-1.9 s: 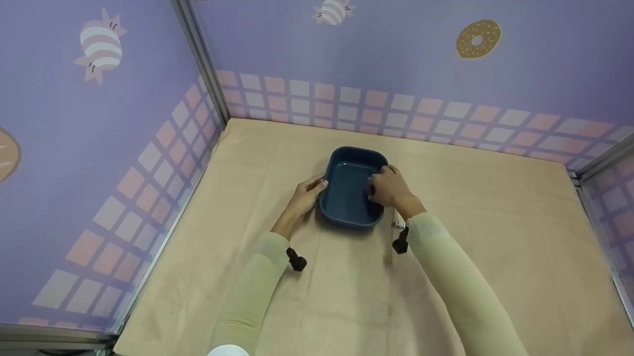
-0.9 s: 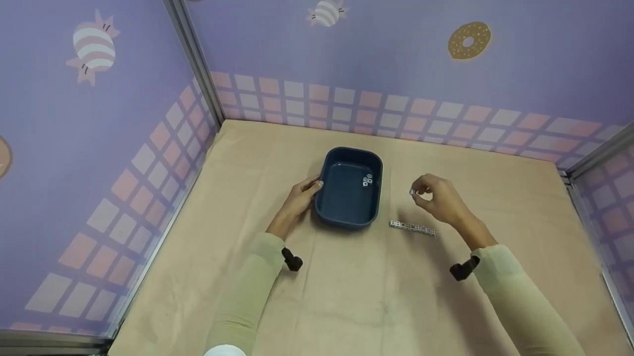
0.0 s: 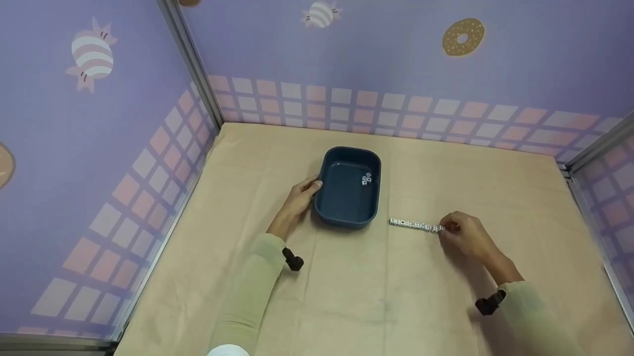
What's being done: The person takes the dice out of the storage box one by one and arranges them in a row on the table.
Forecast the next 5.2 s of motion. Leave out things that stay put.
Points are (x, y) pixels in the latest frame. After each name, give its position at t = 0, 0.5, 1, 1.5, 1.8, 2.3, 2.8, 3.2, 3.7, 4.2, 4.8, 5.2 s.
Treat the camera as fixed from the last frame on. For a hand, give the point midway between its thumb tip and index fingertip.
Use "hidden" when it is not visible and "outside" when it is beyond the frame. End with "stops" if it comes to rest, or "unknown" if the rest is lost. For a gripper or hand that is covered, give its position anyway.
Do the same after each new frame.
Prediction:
right hand: (437, 226) (434, 227) (430, 226) (432, 223) (427, 209) (388, 194) (374, 186) (372, 184) (373, 183) (372, 185) (366, 174) (350, 178)

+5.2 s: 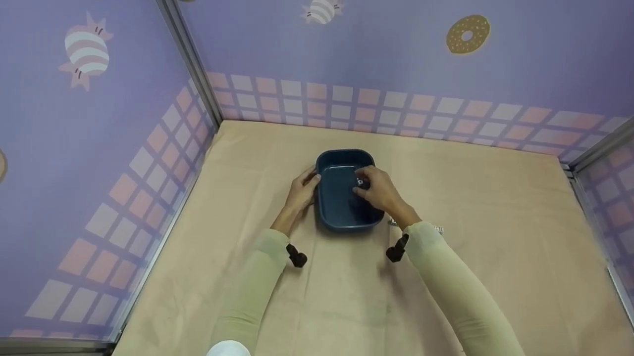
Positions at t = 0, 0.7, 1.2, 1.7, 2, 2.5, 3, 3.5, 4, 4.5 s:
small white die: hidden hidden hidden hidden hidden hidden hidden (350, 185) (374, 179) (414, 190)
right hand: (351, 177) (349, 182) (351, 182) (354, 180) (353, 178) (354, 178) (350, 184) (345, 181) (369, 176) (410, 189)

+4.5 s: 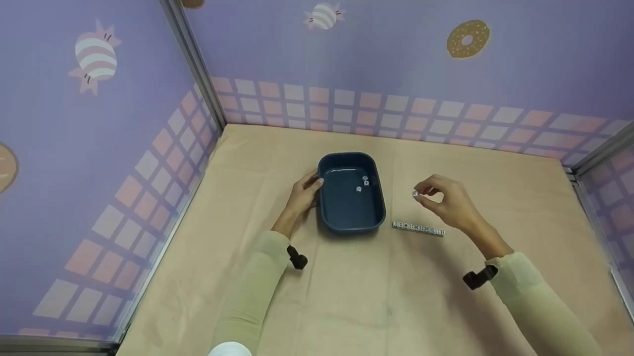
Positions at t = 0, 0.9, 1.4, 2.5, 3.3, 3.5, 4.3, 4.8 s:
small white die: (415, 193) (448, 234) (447, 233) (445, 233) hidden hidden (447, 233) (447, 233)
right hand: (411, 191) (443, 231) (440, 229) (438, 230) (394, 196) (378, 187) (352, 183) (352, 185)

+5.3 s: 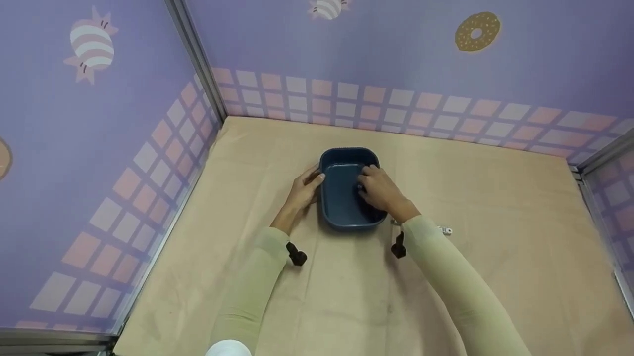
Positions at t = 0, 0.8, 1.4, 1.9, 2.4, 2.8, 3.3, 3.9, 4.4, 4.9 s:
small white die: hidden hidden (360, 184) (411, 190) (446, 214) (454, 227) (453, 231) (455, 232) (455, 231) hidden
right hand: (355, 182) (356, 184) (356, 180) (406, 187) (442, 210) (450, 224) (450, 228) (446, 229) (446, 226) (407, 198)

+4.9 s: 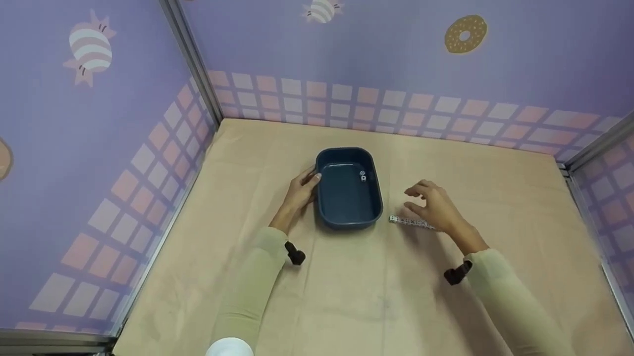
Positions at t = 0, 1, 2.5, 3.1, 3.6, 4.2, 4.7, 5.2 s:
small white die: (364, 178) (364, 178) hidden (373, 181) (407, 194) (453, 215) (456, 229) (454, 229)
right hand: (402, 196) (360, 177) (357, 179) (368, 179) (404, 191) (448, 212) (452, 225) (449, 226)

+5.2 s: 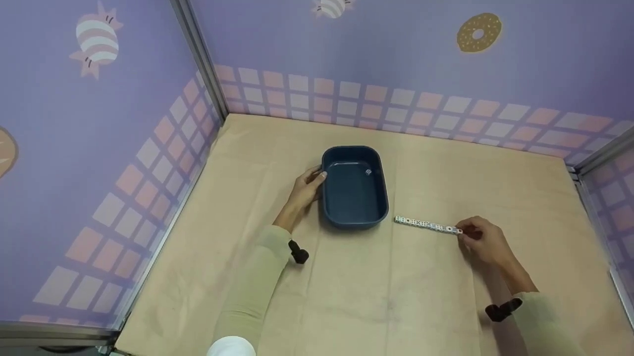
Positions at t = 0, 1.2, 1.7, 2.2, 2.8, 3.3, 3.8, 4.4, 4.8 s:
small white die: (369, 172) (369, 172) (369, 172) (369, 172) hidden hidden (367, 173) (413, 178) (455, 199)
right hand: (455, 228) (445, 217) (390, 179) (364, 169) (361, 172) (364, 175) (363, 167) (411, 175) (452, 195)

